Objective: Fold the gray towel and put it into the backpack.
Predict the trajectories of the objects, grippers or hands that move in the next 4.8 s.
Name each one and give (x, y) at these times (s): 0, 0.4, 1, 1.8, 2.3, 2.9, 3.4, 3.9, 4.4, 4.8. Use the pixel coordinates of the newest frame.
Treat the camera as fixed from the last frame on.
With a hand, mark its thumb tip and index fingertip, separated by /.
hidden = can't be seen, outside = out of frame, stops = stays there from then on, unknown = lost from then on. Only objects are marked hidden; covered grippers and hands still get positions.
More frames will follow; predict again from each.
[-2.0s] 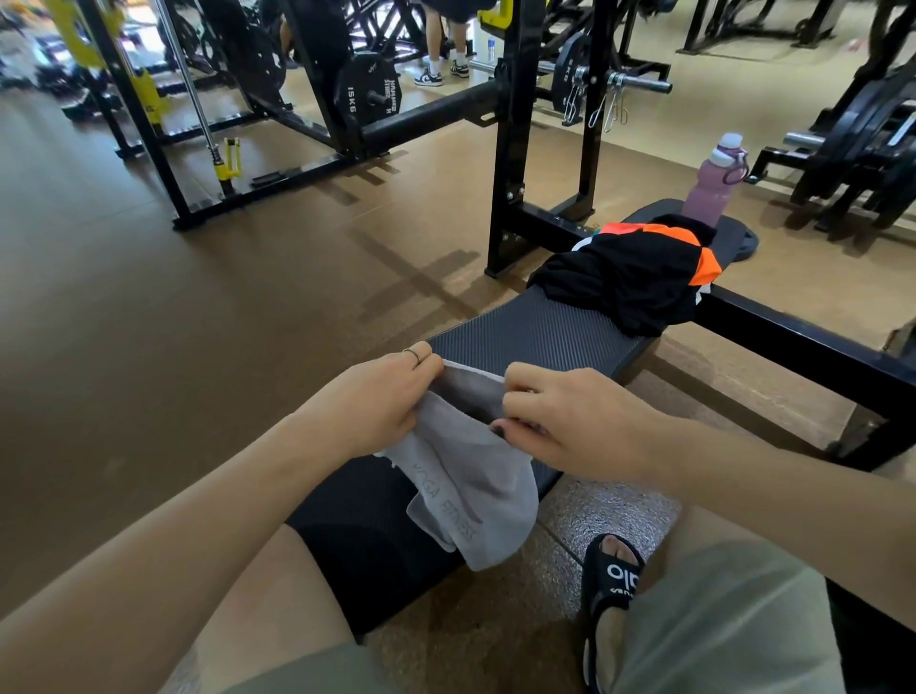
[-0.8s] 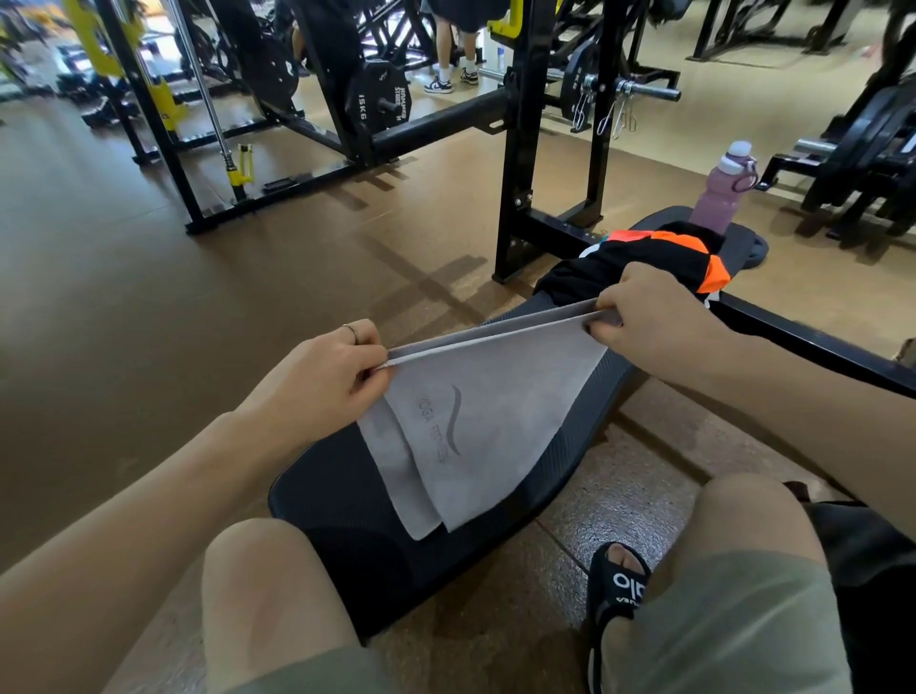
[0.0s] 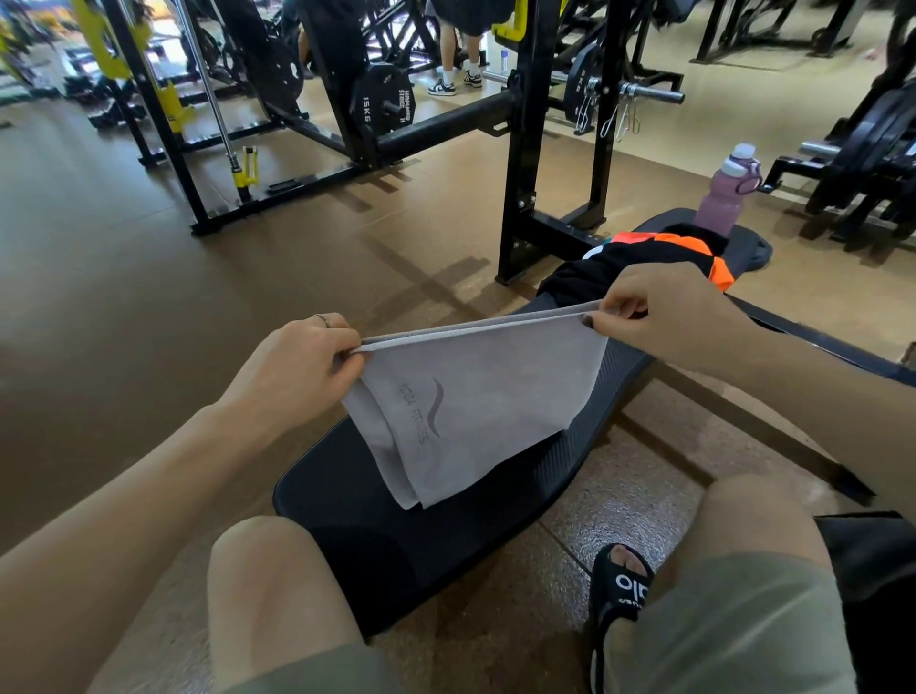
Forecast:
gray towel: (475, 398) (480, 396) (472, 386) (500, 374) (501, 368) (489, 365) (508, 364) (437, 440) (469, 431) (464, 408)
left hand: (356, 352)/(350, 372) (356, 348)/(349, 374) (346, 328)/(359, 334) (362, 349)/(391, 343) (385, 335)/(398, 337) (356, 320)/(368, 320) (387, 322)/(387, 302) (454, 326)/(428, 293) (454, 351)/(446, 328) (416, 391)/(421, 366)
right hand: (586, 318)/(601, 323) (590, 304)/(611, 320) (593, 315)/(605, 321) (593, 287)/(620, 291) (603, 288)/(625, 290) (624, 311)/(642, 313) (641, 295)/(652, 285) (460, 335)/(464, 327) (477, 318)/(473, 315) (506, 293)/(475, 283)

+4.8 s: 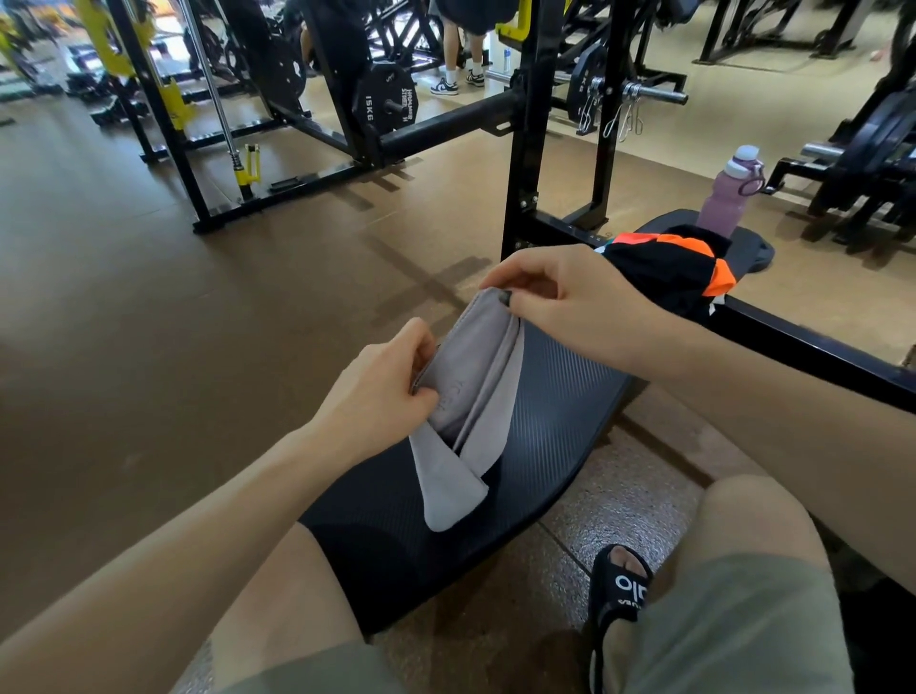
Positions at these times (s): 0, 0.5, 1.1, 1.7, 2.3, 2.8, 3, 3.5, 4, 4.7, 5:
gray towel: (467, 408) (495, 379) (482, 376) (488, 400) (487, 397) (483, 385) (480, 383) (471, 362) (424, 307) (486, 424) (489, 423)
left hand: (418, 391)/(424, 366) (366, 411)/(381, 398) (334, 395)/(363, 371) (289, 376)/(340, 357) (288, 388)/(344, 355) (292, 387)/(356, 347) (290, 370)/(343, 358) (272, 339)/(331, 318) (276, 308)/(317, 272) (444, 564)/(463, 552) (437, 470)/(444, 454)
right hand: (509, 293)/(478, 283) (588, 264)/(557, 265) (614, 293)/(600, 278) (613, 328)/(584, 332) (604, 317)/(609, 323) (621, 307)/(621, 309) (621, 307)/(616, 318) (615, 297)/(605, 305) (562, 257)/(555, 257) (622, 440)/(608, 434) (518, 523)/(502, 506)

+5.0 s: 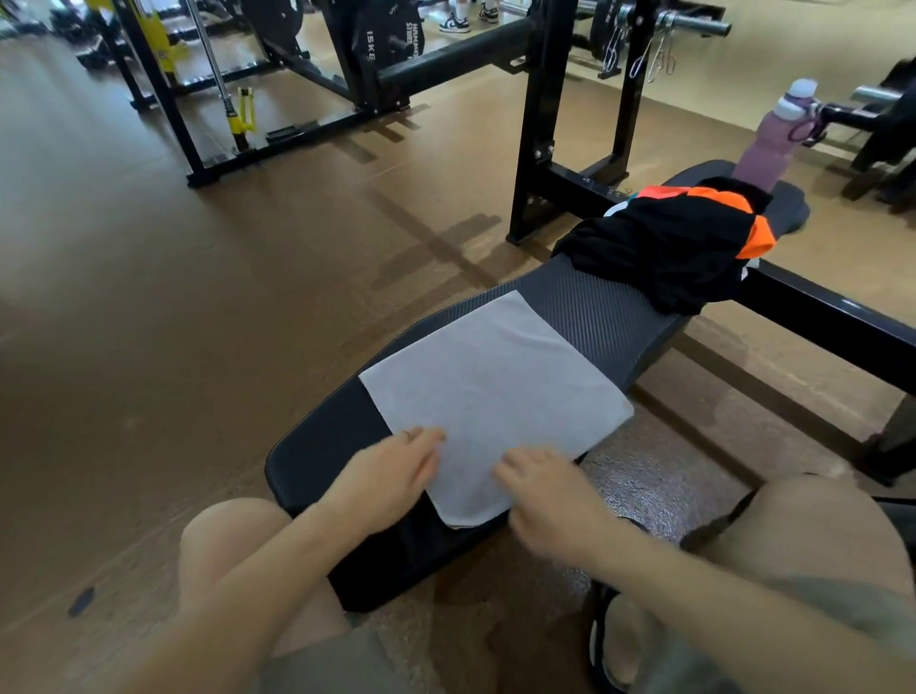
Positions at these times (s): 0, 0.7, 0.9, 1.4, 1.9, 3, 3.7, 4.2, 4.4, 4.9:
gray towel: (494, 398) (495, 397) (496, 396) (478, 401) (501, 389) (521, 387) (522, 385) (522, 388) (515, 374) (496, 363)
left hand: (436, 448)/(445, 430) (373, 383)/(363, 378) (372, 377)/(367, 374) (345, 378)/(350, 377) (437, 302)/(438, 310) (475, 296)/(468, 312) (473, 296)/(467, 309) (482, 298)/(465, 291) (512, 358)/(497, 342) (561, 469)/(543, 419)
right hand: (522, 506)/(506, 487) (448, 547)/(432, 526) (454, 550)/(436, 530) (472, 512)/(463, 518) (583, 406)/(584, 398) (596, 393)/(595, 393) (600, 378)/(601, 386) (600, 386)/(605, 368) (562, 396)/(546, 368) (549, 395)/(550, 377)

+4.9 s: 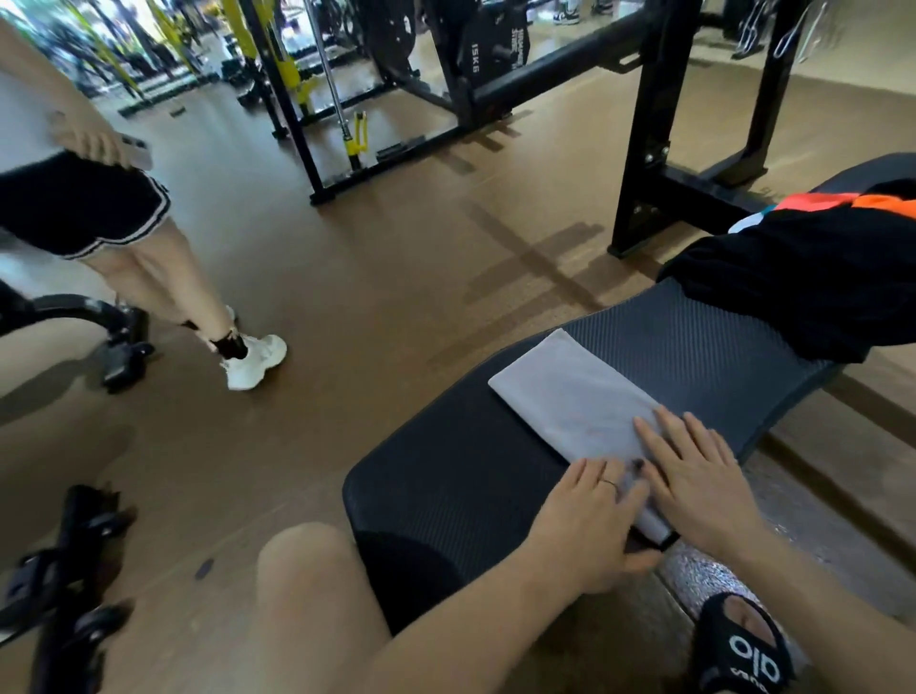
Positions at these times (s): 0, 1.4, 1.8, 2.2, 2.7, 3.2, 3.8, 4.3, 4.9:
gray towel: (580, 408) (568, 468) (560, 454) (561, 450) (559, 448) (556, 443) (560, 440) (553, 431) (551, 424)
left hand: (651, 547)/(632, 481) (567, 597)/(578, 572) (535, 497)/(530, 504) (528, 470)/(528, 493) (523, 480)/(520, 469) (557, 498)/(542, 476) (528, 527)/(538, 493) (515, 446)/(515, 452) (514, 455)/(521, 424)
right hand: (642, 454)/(646, 428) (685, 627)/(623, 549) (624, 483)/(637, 501) (619, 460)/(641, 485) (612, 464)/(628, 457) (633, 471)/(625, 467) (630, 504)/(615, 485) (605, 415)/(613, 413) (600, 420)/(601, 403)

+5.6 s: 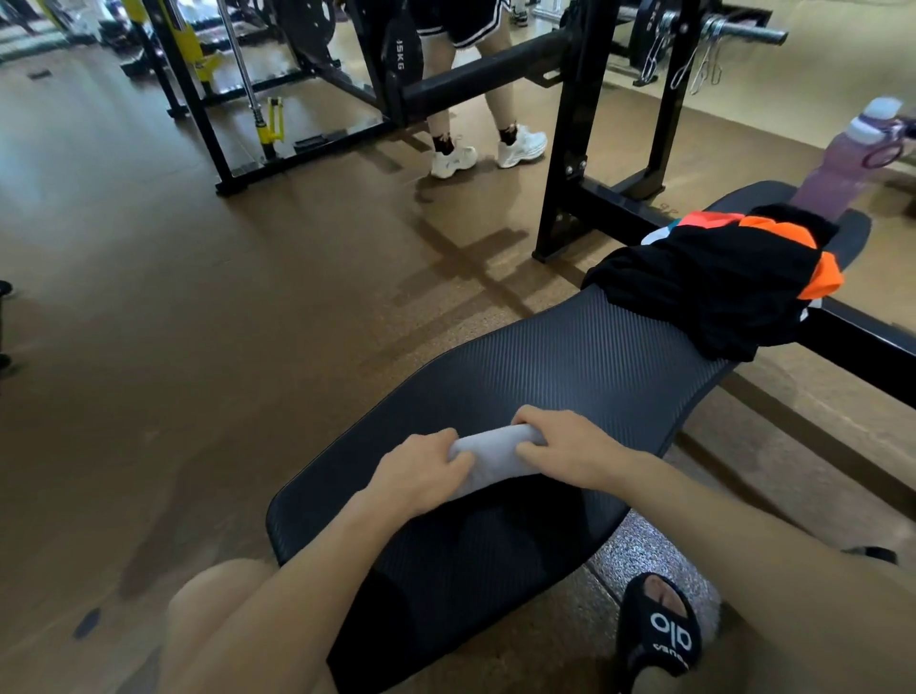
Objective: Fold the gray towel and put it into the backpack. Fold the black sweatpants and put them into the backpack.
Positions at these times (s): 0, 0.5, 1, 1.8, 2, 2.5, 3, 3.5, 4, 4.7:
gray towel: (495, 455) (500, 468) (577, 513) outside outside outside hidden hidden hidden hidden
black sweatpants with orange stripes: (719, 279) (719, 279) (719, 279) (719, 279) (719, 279) (719, 279) (719, 279) (719, 279) (706, 286) (573, 394)
left hand: (461, 451)/(446, 466) (481, 458)/(461, 467) (553, 497)/(534, 500) outside outside outside outside (676, 404)/(678, 353) (652, 405)/(627, 362) (474, 473)/(479, 493)
right hand: (523, 447)/(516, 436) (527, 437)/(521, 428) (620, 507)/(594, 438) outside outside outside (850, 645)/(842, 626) (733, 368)/(759, 333) (685, 344)/(681, 338) (578, 450)/(606, 419)

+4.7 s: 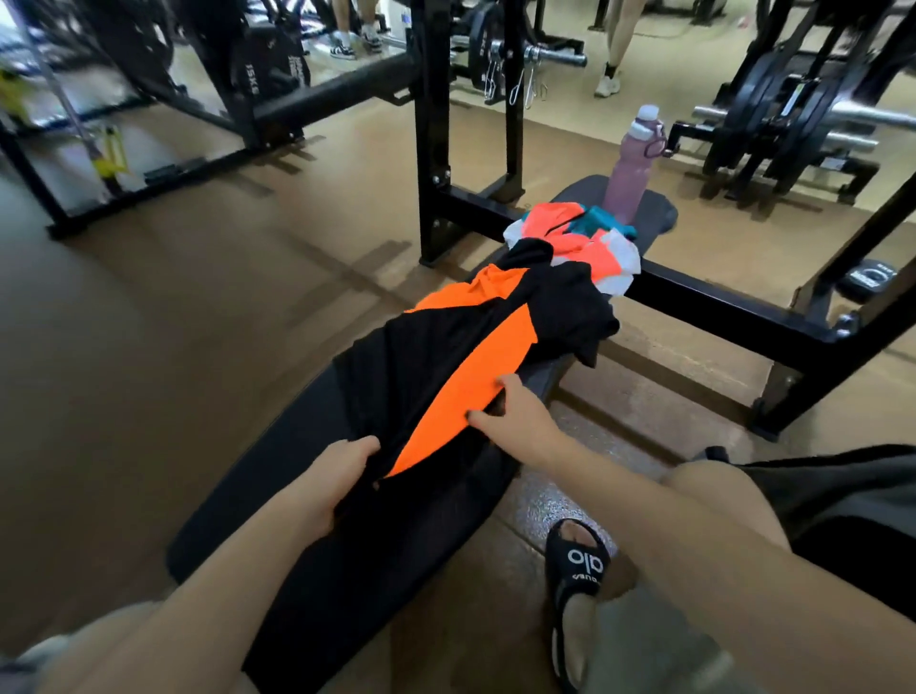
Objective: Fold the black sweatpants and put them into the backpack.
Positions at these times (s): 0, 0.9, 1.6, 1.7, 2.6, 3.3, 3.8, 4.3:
black sweatpants with orange stripes: (458, 365) (417, 433) (409, 450) (419, 446) (461, 398) (464, 399) (443, 388) (418, 410)
left hand: (379, 452)/(387, 470) (430, 481)/(420, 471) (427, 442)/(421, 415) (448, 408)/(443, 357) (490, 334)/(470, 320) (489, 331)/(473, 328) (423, 301)/(391, 293) (354, 387)/(324, 363)
right hand: (469, 411)/(489, 382) (514, 430)/(515, 424) (519, 378)/(514, 376) (518, 334)/(510, 324) (551, 343)/(552, 333) (549, 341)/(549, 336) (544, 323)/(556, 304) (524, 319)/(529, 294)

